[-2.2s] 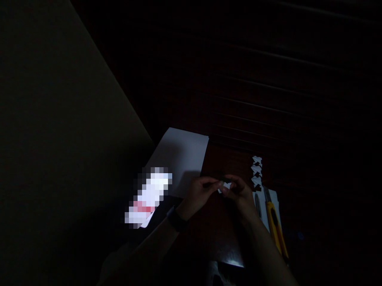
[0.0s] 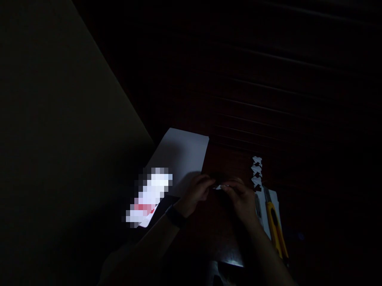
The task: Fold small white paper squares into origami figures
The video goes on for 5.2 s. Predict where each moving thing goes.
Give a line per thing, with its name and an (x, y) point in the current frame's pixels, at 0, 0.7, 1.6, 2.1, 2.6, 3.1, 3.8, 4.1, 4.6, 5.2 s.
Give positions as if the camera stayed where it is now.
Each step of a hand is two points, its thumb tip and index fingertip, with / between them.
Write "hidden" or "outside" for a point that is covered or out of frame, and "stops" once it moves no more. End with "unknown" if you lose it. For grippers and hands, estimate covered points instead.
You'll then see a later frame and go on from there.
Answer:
small white folded origami paper: (218, 188) (222, 186) (222, 191) (222, 197) (224, 201) (226, 207) (219, 229) (215, 236) (217, 231) (219, 235)
left hand: (215, 180)/(213, 186) (222, 187)/(224, 184) (221, 186)/(223, 189) (224, 193)/(222, 200) (226, 199)/(224, 205) (228, 203)/(223, 212) (217, 216)/(218, 226) (208, 221)/(213, 232) (218, 241)/(218, 220) (218, 234)/(219, 224)
right hand: (225, 186)/(223, 186) (228, 184)/(226, 182) (221, 192)/(224, 186) (220, 200)/(225, 189) (224, 208)/(223, 194) (227, 212)/(224, 195) (223, 244)/(222, 220) (221, 243)/(217, 227) (227, 233)/(223, 220) (225, 230)/(222, 221)

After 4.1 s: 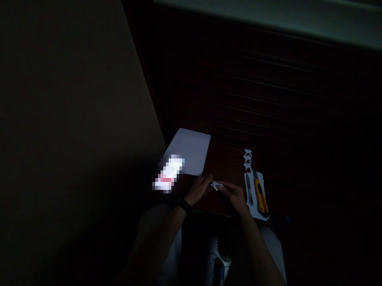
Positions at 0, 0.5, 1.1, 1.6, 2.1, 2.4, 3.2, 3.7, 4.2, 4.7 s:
small white folded origami paper: (216, 186) (218, 184) (219, 187) (217, 189) (217, 187) (217, 188) (217, 187) (217, 188) (218, 187) (220, 170)
left hand: (212, 177)/(215, 187) (218, 186)/(218, 179) (218, 183)/(219, 182) (216, 183)/(217, 184) (215, 180)/(218, 181) (219, 185)/(219, 180) (218, 184)/(219, 182) (217, 183)/(218, 183) (218, 183)/(219, 180) (220, 166)/(221, 165)
right hand: (220, 187)/(218, 182) (223, 184)/(221, 180) (222, 183)/(221, 181) (221, 185)/(218, 182) (220, 185)/(219, 182) (220, 186)/(219, 182) (220, 187)/(220, 184) (220, 185)/(219, 181) (222, 184)/(221, 182) (223, 167)/(223, 166)

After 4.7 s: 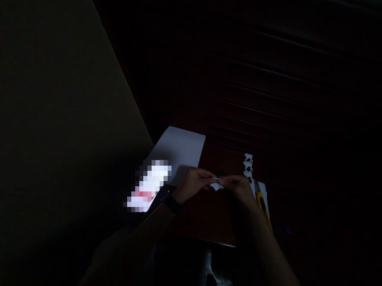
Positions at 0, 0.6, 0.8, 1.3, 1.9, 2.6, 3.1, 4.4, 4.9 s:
small white folded origami paper: (217, 184) (217, 178) (219, 174) stops
left hand: (217, 180)/(217, 178) (216, 175)/(217, 174) (217, 173)/(219, 172) (216, 170)/(220, 170) (214, 170)/(220, 170) (218, 172)/(220, 171) (217, 171)/(220, 170) stops

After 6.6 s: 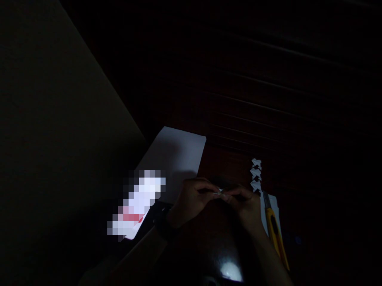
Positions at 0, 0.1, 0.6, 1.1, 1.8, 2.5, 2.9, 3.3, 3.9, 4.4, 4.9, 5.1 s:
left hand: (220, 194)/(222, 193) (219, 194)/(221, 193) (218, 191)/(220, 193) (219, 192)/(221, 195) (216, 190)/(221, 189) (216, 191)/(223, 190) (220, 195)/(226, 189) (227, 201)/(227, 187) (226, 198)/(227, 190) (221, 190)/(224, 187) (220, 193)/(226, 190) (219, 193)/(224, 186)
right hand: (223, 195)/(225, 196) (223, 196)/(224, 194) (220, 198)/(222, 192) (221, 196)/(223, 197) (219, 197)/(223, 189) (221, 194)/(224, 191) (224, 193)/(227, 192) (224, 193)/(227, 195) (224, 193)/(228, 190) (223, 192)/(230, 182) (221, 193)/(227, 184) (220, 194)/(227, 185)

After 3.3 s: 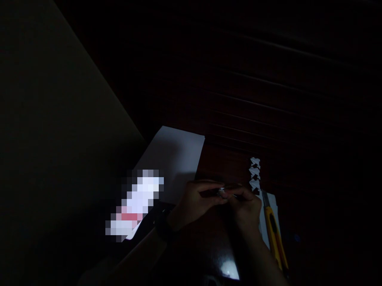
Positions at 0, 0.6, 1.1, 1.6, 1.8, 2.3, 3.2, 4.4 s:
left hand: (226, 201)/(226, 187) (225, 197)/(226, 190) (220, 190)/(223, 186) (219, 192)/(225, 189) (218, 193)/(223, 186) (226, 205)/(227, 189) (219, 188)/(222, 186) (218, 188)/(217, 196)
right hand: (223, 193)/(226, 194) (223, 193)/(227, 190) (222, 192)/(229, 181) (220, 193)/(226, 183) (219, 193)/(226, 185) (224, 195)/(234, 191) (219, 192)/(224, 189) (224, 192)/(231, 186)

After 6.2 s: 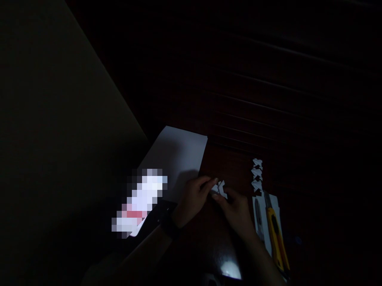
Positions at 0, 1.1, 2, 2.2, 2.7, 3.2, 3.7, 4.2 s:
small white folded origami paper: (220, 189) (226, 192) (229, 185) (224, 183) (217, 189) (223, 186) stops
left hand: (216, 180)/(217, 188) (219, 185)/(222, 197) (218, 183)/(219, 192) (216, 180)/(218, 186) (218, 186)/(220, 186) (220, 190)/(219, 179) (218, 188)/(217, 180) (218, 188)/(218, 185)
right hand: (216, 195)/(217, 196) (226, 188)/(224, 193) (226, 190)/(222, 200) (227, 191)/(227, 191) (224, 197)/(222, 187) (227, 191)/(225, 192) (228, 191)/(226, 187) (228, 192)/(227, 188)

